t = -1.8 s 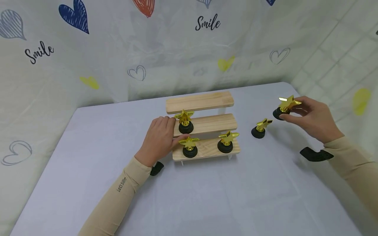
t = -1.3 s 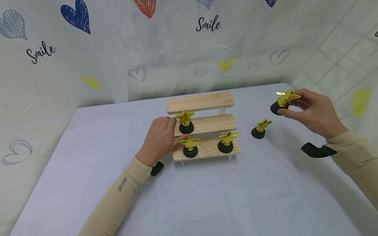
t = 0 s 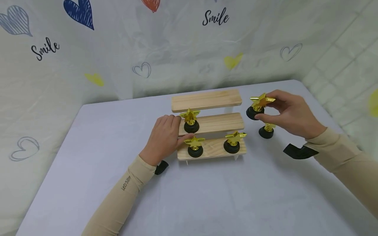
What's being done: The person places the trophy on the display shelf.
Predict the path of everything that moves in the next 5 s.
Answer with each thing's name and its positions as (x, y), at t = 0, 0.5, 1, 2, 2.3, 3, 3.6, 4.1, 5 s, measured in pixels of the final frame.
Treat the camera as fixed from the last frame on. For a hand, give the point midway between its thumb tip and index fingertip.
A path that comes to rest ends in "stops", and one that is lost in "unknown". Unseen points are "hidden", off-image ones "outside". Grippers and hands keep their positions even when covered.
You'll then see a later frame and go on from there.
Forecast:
gold star trophy with black base: (258, 107) (245, 114) (237, 116) (233, 116) stops
right hand: (266, 112) (252, 118) (244, 120) (240, 120) (241, 120) (268, 112) (280, 114) (278, 119) (272, 127)

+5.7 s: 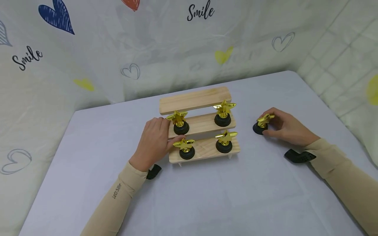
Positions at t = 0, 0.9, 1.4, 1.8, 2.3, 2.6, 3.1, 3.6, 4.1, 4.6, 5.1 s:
gold star trophy with black base: (262, 124) (262, 123) (260, 117) (259, 107) (254, 97) (249, 90) (240, 84) (225, 82) (213, 81) (205, 85) (198, 89)
right hand: (267, 127) (268, 125) (267, 120) (266, 110) (262, 101) (257, 94) (247, 87) (232, 84) (220, 84) (211, 86) (204, 91)

